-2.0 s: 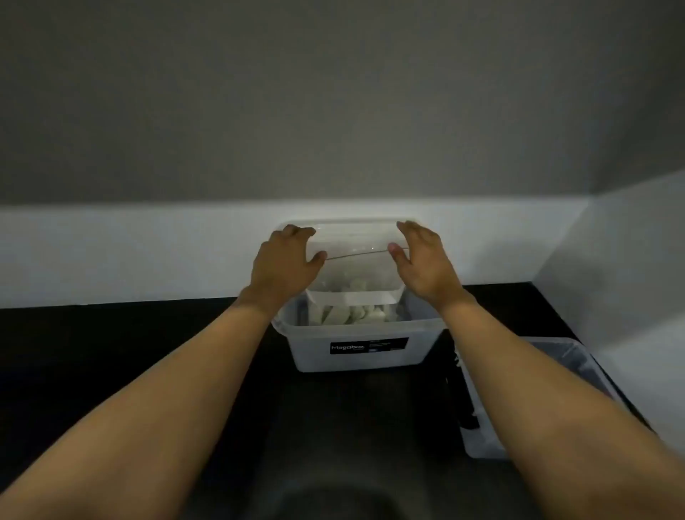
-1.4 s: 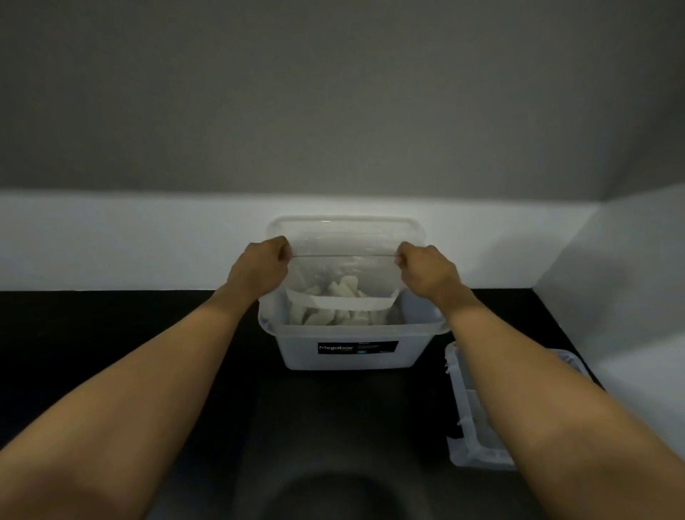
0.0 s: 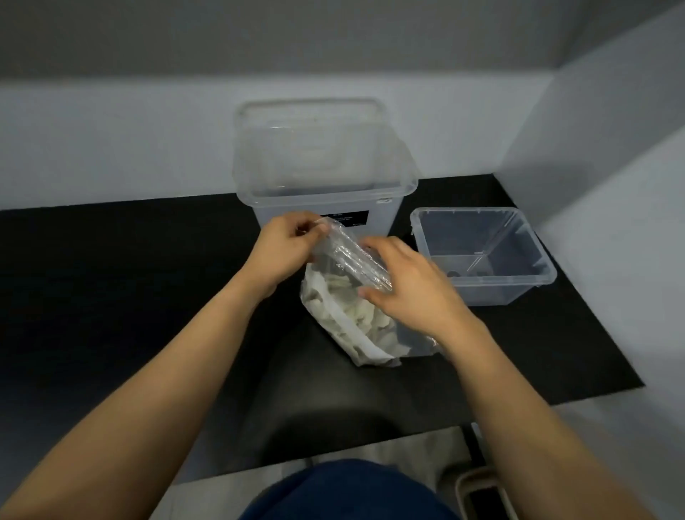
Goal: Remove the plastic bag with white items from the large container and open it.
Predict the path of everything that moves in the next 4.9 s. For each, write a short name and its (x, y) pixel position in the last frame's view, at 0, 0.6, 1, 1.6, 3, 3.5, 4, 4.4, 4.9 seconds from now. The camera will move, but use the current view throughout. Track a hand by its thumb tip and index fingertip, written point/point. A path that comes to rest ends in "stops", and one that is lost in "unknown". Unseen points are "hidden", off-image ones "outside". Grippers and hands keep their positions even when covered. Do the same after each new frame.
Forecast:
clear zip bag of tea bags: (353, 306) (344, 314) (352, 309) (359, 306) (364, 304) (368, 309) (373, 306) (367, 306) (363, 310)
left hand: (326, 223)/(329, 222) (331, 225)/(330, 229) (338, 220)/(348, 221) (344, 228)/(352, 229) (340, 204)/(339, 228) (351, 233)/(356, 242) (383, 247)/(374, 278) (360, 257)/(366, 263) (380, 271)/(385, 284)
right hand: (358, 290)/(360, 240) (341, 269)/(340, 266) (337, 205)/(339, 216) (344, 225)/(349, 221) (364, 201)/(364, 214) (356, 240)/(364, 254) (375, 223)/(375, 243) (386, 249)/(391, 260) (376, 270)/(388, 274)

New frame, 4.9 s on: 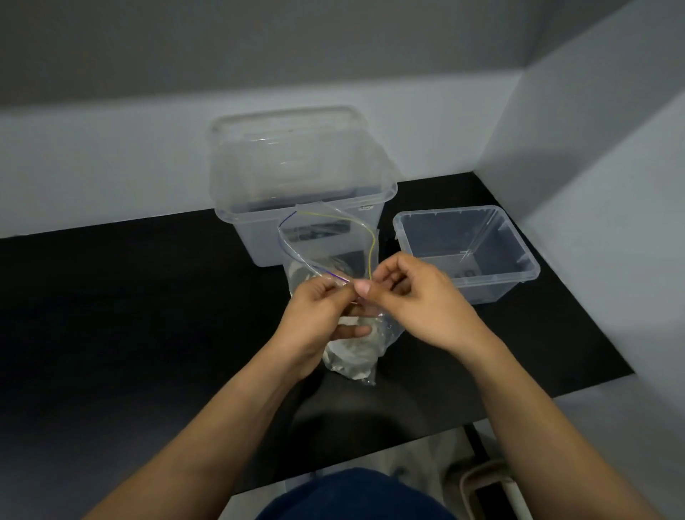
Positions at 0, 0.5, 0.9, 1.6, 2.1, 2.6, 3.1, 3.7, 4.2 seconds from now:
clear zip bag of tea bags: (348, 322) (346, 293) (334, 302) (312, 321) (311, 325) (321, 332) (322, 320) (323, 333) (328, 335)
left hand: (362, 281)/(369, 293) (365, 343)/(359, 360) (317, 222)/(289, 221) (269, 275)/(257, 270) (270, 308)/(297, 285) (297, 330)/(308, 300) (293, 326)/(303, 294) (267, 333)/(298, 307) (297, 369)/(312, 298)
right hand: (358, 281)/(371, 284) (398, 251)/(397, 263) (383, 273)/(365, 261) (366, 292)/(358, 291) (347, 340)/(339, 259) (371, 335)/(361, 287) (355, 332)/(363, 270) (372, 342)/(352, 309) (354, 357)/(349, 288)

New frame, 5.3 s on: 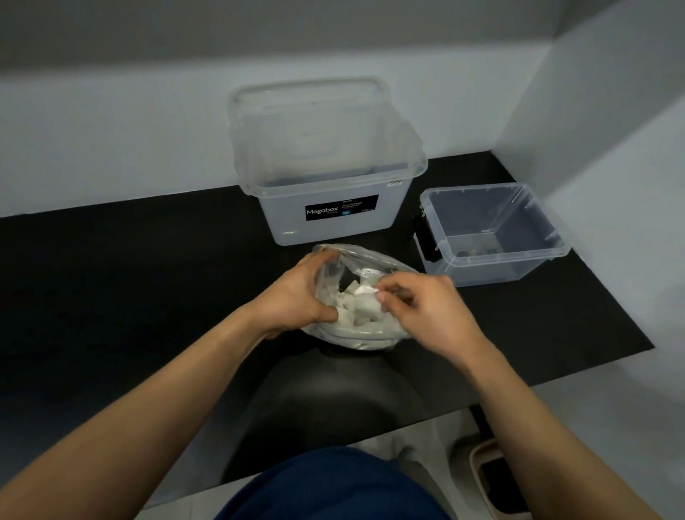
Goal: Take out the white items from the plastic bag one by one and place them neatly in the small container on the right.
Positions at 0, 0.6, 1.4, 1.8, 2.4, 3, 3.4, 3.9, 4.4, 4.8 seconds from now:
clear zip bag of tea bags: (355, 300) (386, 285) (375, 279) (373, 281) (378, 281) (376, 292) (372, 293) (382, 303) stops
white tea bag: (367, 292) (480, 201) (435, 228) stops
white tea bag: hidden hidden hidden hidden hidden hidden hidden hidden (405, 232) (426, 232)
white tea bag: hidden hidden hidden hidden hidden hidden hidden hidden (394, 233) (412, 228)
white tea bag: hidden hidden hidden hidden hidden hidden hidden (397, 276) (391, 236) (407, 223)
left hand: (337, 317)/(340, 251) (385, 297)/(365, 237) (379, 284)/(346, 229) (365, 292)/(344, 228) (368, 288)/(348, 225) (367, 305)/(365, 239) (368, 294)/(366, 238) (406, 274)/(402, 223) (419, 253)/(417, 234) (431, 230)/(432, 226)
right hand: (380, 295)/(373, 289) (495, 196)/(490, 191) (439, 226)/(438, 229) (450, 218)/(453, 209) (472, 204)/(467, 191) (398, 286)/(396, 280) (390, 278)/(379, 277) (405, 259)/(388, 251) (418, 231)/(418, 214) (437, 224)/(439, 217)

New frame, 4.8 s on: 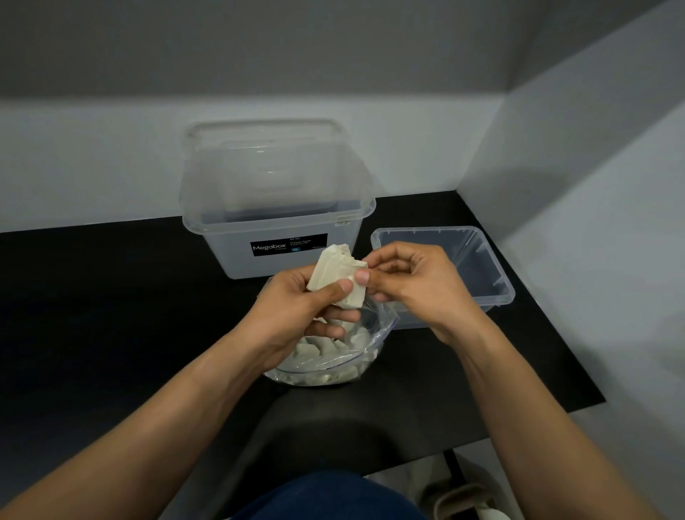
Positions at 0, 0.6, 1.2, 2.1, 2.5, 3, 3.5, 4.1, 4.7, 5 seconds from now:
clear zip bag of tea bags: (330, 348) (330, 348) (330, 348) (330, 348) (330, 348) (330, 348) (330, 348) (330, 348) (330, 348) (309, 347)
white tea bag: (351, 281) (407, 256) (391, 272) stops
white tea bag: (338, 276) (337, 260) (355, 262) (405, 261) (389, 282) (395, 275) stops
white tea bag: (329, 272) (320, 263) (333, 264) (343, 258) (341, 246) (397, 244) (404, 264) (389, 290) (394, 279) (394, 279)
left hand: (350, 281)/(357, 275) (337, 274)/(344, 267) (354, 278)/(356, 276) (350, 272)/(354, 258) (347, 261)/(348, 255) (398, 255)/(400, 248) (412, 309)/(392, 258) (414, 307)/(390, 256) (296, 328)/(283, 317) (291, 387)/(287, 315)
right hand: (358, 275)/(363, 267) (414, 255)/(417, 252) (401, 262)/(399, 258) (414, 258)/(411, 255) (392, 279)/(392, 277) (421, 238)/(411, 220) (412, 259)/(408, 255) (392, 282)/(391, 273) (327, 320)/(315, 314) (323, 348)/(328, 341)

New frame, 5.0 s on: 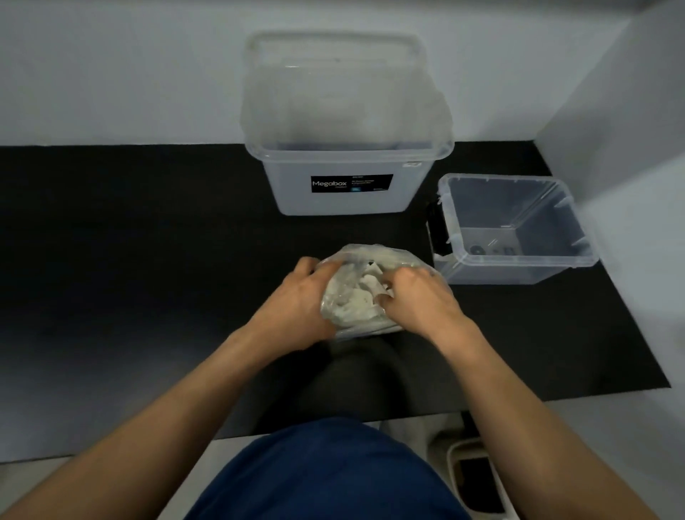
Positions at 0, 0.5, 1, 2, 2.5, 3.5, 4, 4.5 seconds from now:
clear zip bag of tea bags: (362, 292) (364, 289) (373, 284) (377, 297) stops
white tea bag: hidden hidden (377, 279) (421, 240) (415, 236) (462, 238) (452, 248) hidden
white tea bag: hidden hidden hidden (383, 255) (396, 247) (422, 231) (427, 230) (437, 228)
white tea bag: hidden hidden hidden (380, 252) (393, 245) (419, 229) (424, 230) (432, 232)
white tea bag: hidden hidden hidden (373, 246) (377, 249) (408, 227) stops
left hand: (350, 327)/(348, 256) (352, 303)/(352, 235) (362, 300)/(359, 240) (380, 253)/(377, 230) (398, 252)/(409, 240) (420, 241)/(422, 222) (433, 241)/(417, 221) (450, 245)/(429, 225)
right hand: (379, 295)/(383, 288) (362, 297)/(360, 284) (395, 275)/(387, 262) (427, 255)/(438, 246) (418, 252)/(425, 244) (472, 227)/(469, 227) (461, 240)/(458, 233) (456, 236)/(453, 227)

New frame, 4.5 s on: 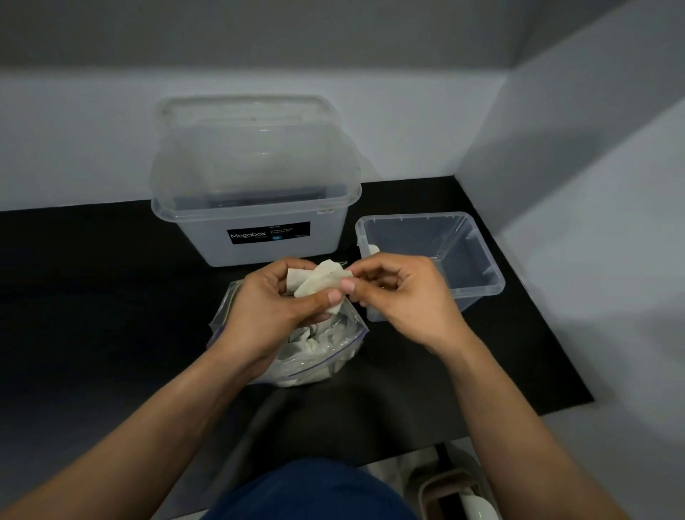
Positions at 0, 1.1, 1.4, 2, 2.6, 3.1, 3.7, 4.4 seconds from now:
white tea bag: (324, 281) (382, 304) stops
white tea bag: (319, 285) (325, 264) (327, 262) (346, 273) (409, 228) (394, 262) (393, 253) (393, 253)
white tea bag: (303, 282) (307, 274) (310, 271) (321, 280) (331, 264) (323, 255) (343, 259) (407, 237)
left hand: (339, 296)/(324, 275) (328, 282)/(330, 268) (330, 278)/(332, 266) (346, 293)/(343, 276) (329, 264)/(338, 258) (322, 264)/(325, 256) (344, 274)/(346, 265) (388, 273)/(383, 237)
right hand: (347, 286)/(346, 276) (383, 293)/(380, 292) (383, 292)/(385, 291) (367, 249)/(360, 241) (418, 225)/(418, 217) (400, 259)/(398, 258) (407, 246)/(411, 244) (422, 235)/(418, 229)

